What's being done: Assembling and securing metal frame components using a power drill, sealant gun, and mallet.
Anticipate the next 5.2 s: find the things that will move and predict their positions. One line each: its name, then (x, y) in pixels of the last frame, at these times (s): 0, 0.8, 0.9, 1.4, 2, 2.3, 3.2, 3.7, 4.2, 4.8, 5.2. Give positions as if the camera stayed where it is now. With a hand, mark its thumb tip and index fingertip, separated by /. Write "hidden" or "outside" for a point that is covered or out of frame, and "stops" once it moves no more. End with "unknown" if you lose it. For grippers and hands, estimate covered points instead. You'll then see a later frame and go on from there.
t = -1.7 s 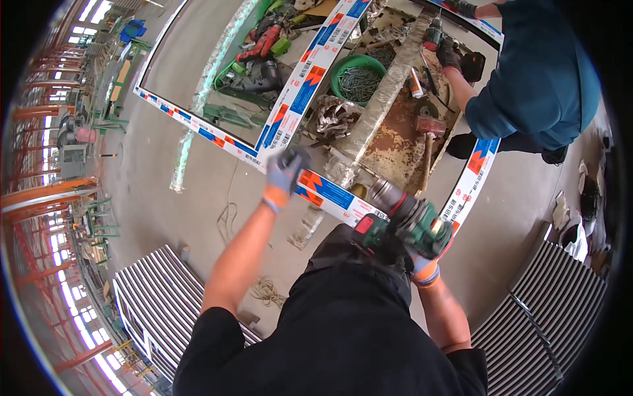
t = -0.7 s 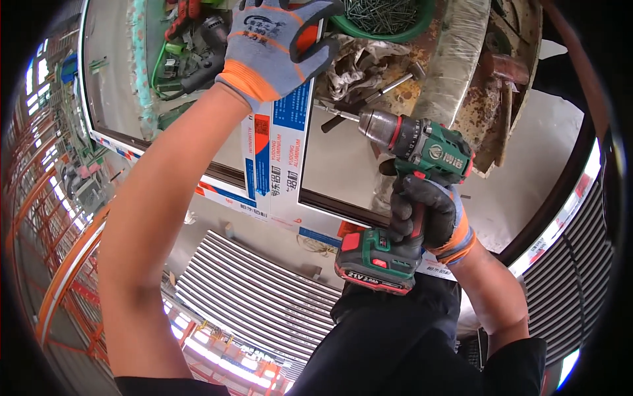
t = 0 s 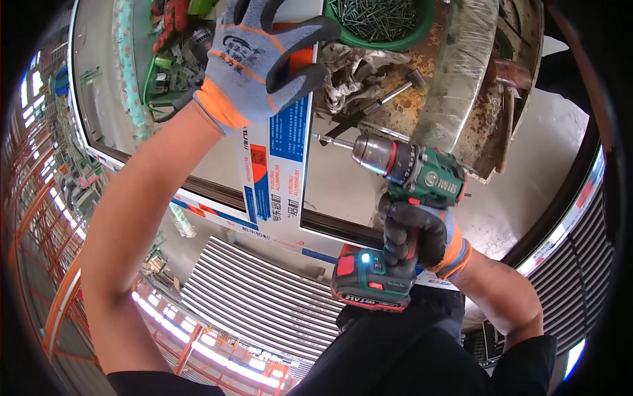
green cordless drill: (420, 172) (420, 175) (426, 174) (409, 172) (408, 168) (407, 169) (387, 154) (518, 242) (521, 286) (516, 305) (526, 305)
left hand: (307, 75)/(327, 27) (318, 58)/(328, 29) (318, 68)/(331, 33) (320, 41)/(328, 22) (301, 67)/(322, 24) (310, 71)/(328, 28) (291, 65)/(314, 29) (356, 57)/(357, 23) (373, 28)/(352, 8) (360, 4)/(351, 3) (491, 316)/(503, 302)
right hand: (397, 212)/(388, 212) (393, 215)/(391, 214) (396, 214)/(394, 213) (383, 213)/(378, 212) (376, 217)/(380, 206) (376, 205)/(383, 216) (360, 194)/(347, 188) (493, 267)/(485, 242) (498, 294)/(500, 272) (492, 315)/(497, 291) (503, 309)/(513, 302)

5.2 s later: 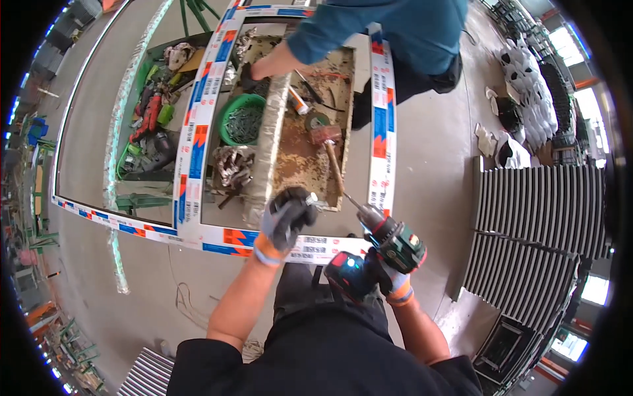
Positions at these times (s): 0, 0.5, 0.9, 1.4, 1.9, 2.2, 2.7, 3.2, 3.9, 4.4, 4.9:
green cordless drill: (395, 240) (464, 251) (459, 243) (442, 224) (404, 202) (397, 177) (400, 174) (363, 177) (338, 150) (331, 137) (321, 107)
long metal screw: (315, 202) (434, 269) (416, 271) (388, 274) (354, 276) (365, 261) (375, 247) (339, 229) (307, 213) (313, 204) (258, 142)
left hand: (299, 203)/(306, 196) (432, 274)/(435, 261) (444, 268)/(445, 256) (397, 258)/(397, 249) (358, 278)/(350, 274) (367, 265)/(359, 261) (372, 264)/(367, 253) (346, 255)/(337, 248) (257, 224)/(247, 218) (254, 218)/(244, 216) (248, 215)/(237, 213)
right hand: (376, 255)/(376, 242) (451, 259)/(454, 256) (454, 257)/(449, 253) (437, 234)/(430, 230) (411, 212)/(393, 218) (407, 191)/(386, 199) (407, 179)/(388, 187) (372, 181)/(350, 184) (345, 154)/(336, 157) (338, 152)/(322, 147) (332, 132)/(322, 133)

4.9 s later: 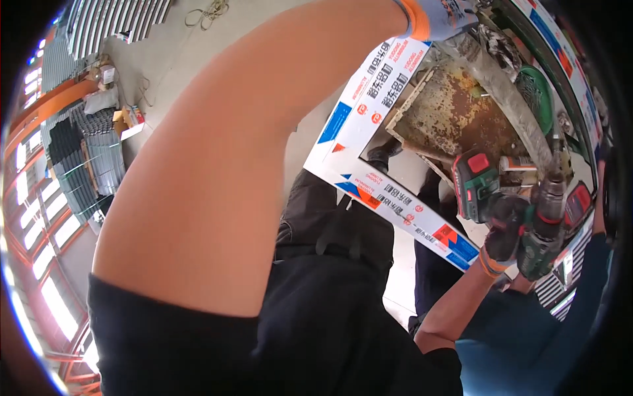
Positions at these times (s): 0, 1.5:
green cordless drill: (542, 230) (417, 287)
left hand: (459, 30)/(465, 20) (364, 205)/(375, 208)
right hand: (514, 218)/(513, 199) (446, 245)/(458, 249)

